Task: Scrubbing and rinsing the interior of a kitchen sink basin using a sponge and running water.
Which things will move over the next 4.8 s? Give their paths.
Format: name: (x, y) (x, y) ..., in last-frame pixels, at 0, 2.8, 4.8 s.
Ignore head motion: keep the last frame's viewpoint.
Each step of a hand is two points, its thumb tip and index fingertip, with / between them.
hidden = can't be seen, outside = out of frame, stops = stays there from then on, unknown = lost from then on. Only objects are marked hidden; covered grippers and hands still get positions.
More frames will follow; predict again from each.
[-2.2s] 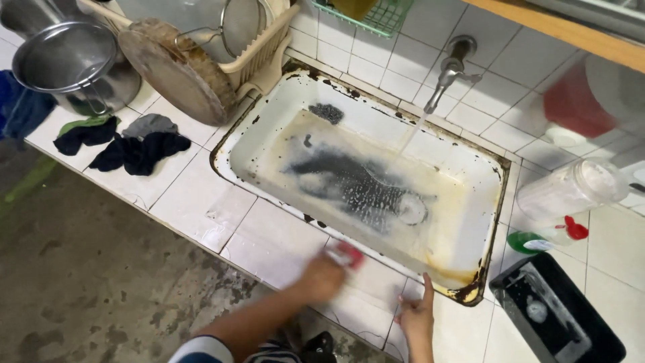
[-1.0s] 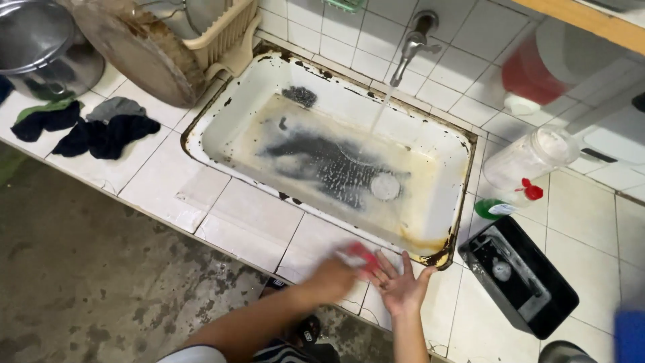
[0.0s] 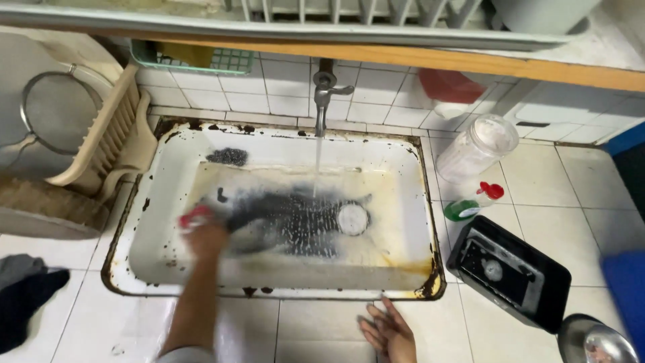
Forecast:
red sponge: (197, 219) (268, 220) (284, 216)
left hand: (224, 229)/(216, 236) (275, 231)/(282, 218) (286, 232)/(293, 230)
right hand: (380, 323)/(383, 300) (400, 343)/(400, 320) (383, 278)/(394, 255)

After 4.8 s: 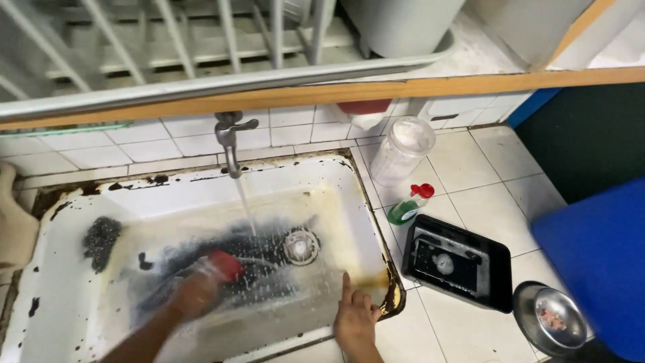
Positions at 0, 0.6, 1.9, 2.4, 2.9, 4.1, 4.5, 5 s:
red sponge: (222, 266) (322, 231) (264, 197) hidden hidden outside outside (257, 341)
left hand: (227, 284)/(235, 279) (324, 245)/(330, 227) (268, 199)/(274, 193) unknown

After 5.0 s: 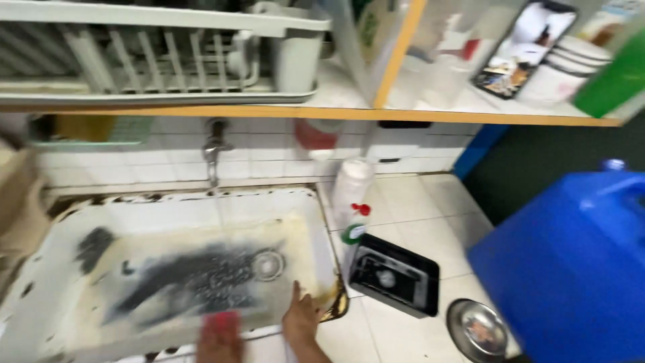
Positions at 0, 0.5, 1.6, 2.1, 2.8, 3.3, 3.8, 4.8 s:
red sponge: (221, 326) (106, 277) (231, 201) (228, 207) (210, 207) (150, 224) (237, 199) (392, 270)
left hand: (227, 328)/(197, 310) (147, 283)/(111, 274) (243, 200)/(242, 195) (233, 197)/(234, 196) (202, 189)/(226, 203) (148, 228)/(166, 216) (240, 197)/(245, 183) (224, 194)/(226, 191)
right hand: (303, 305)/(307, 277) (298, 309)/(303, 273) (300, 300)/(307, 275) (300, 298)/(307, 275) (294, 294)/(299, 272) (211, 189)/(206, 195) (279, 257)/(276, 251) (366, 286)/(360, 277)

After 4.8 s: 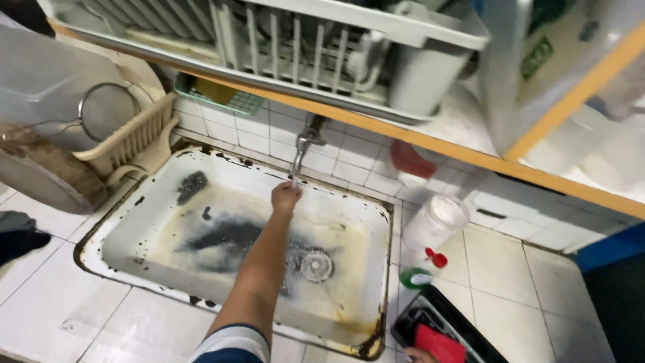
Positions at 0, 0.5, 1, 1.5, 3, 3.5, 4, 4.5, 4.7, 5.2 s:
left hand: (298, 186)/(300, 184) (193, 240)/(191, 224) (151, 248)/(147, 237) (137, 256)/(143, 233) (203, 315)/(180, 289) (258, 317)/(257, 302) (348, 336)/(347, 309) (262, 218)/(250, 202) (335, 260)/(336, 241) (344, 275)/(348, 259)
right hand: (403, 344)/(400, 330) (315, 261)/(327, 248) (170, 239)/(177, 219) (271, 230)/(295, 223) (329, 361)/(333, 334) (342, 358)/(352, 332) (344, 355)/(356, 333) (327, 349)/(353, 331) (330, 348)/(361, 333) (330, 349)/(356, 334)

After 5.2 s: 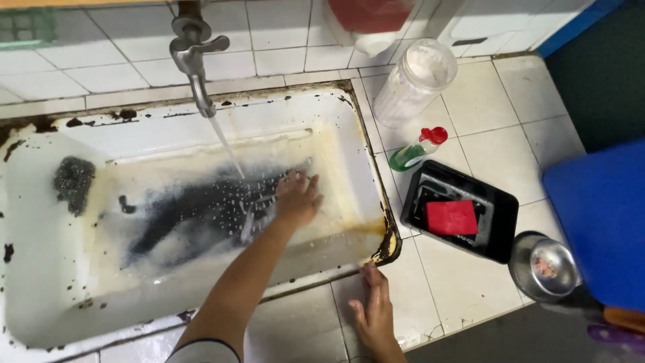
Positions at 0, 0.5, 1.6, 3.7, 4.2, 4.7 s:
clear plastic sheet: hidden hidden hidden (169, 183) (272, 169) (267, 208)
left hand: (328, 202)/(323, 180) (234, 127)/(241, 133) outside/(88, 352) outside outside (125, 331)/(108, 306)
right hand: (353, 297)/(370, 263) (344, 264)/(338, 248) (353, 228)/(333, 215) unknown

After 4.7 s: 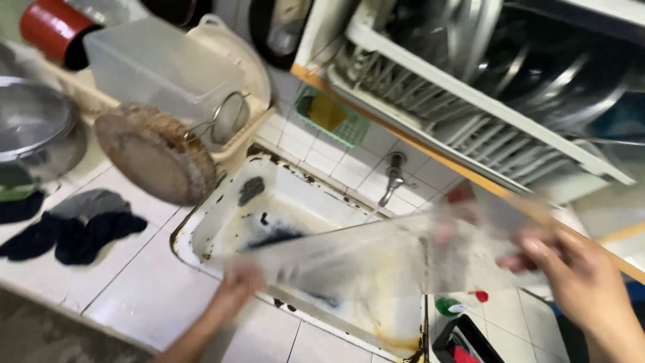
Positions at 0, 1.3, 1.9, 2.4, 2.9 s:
clear plastic sheet: (403, 257) outside (330, 309) (294, 313) (294, 313)
left hand: (253, 281)/(249, 262) outside outside/(296, 350) outside outside
right hand: (527, 241)/(517, 246) outside unknown

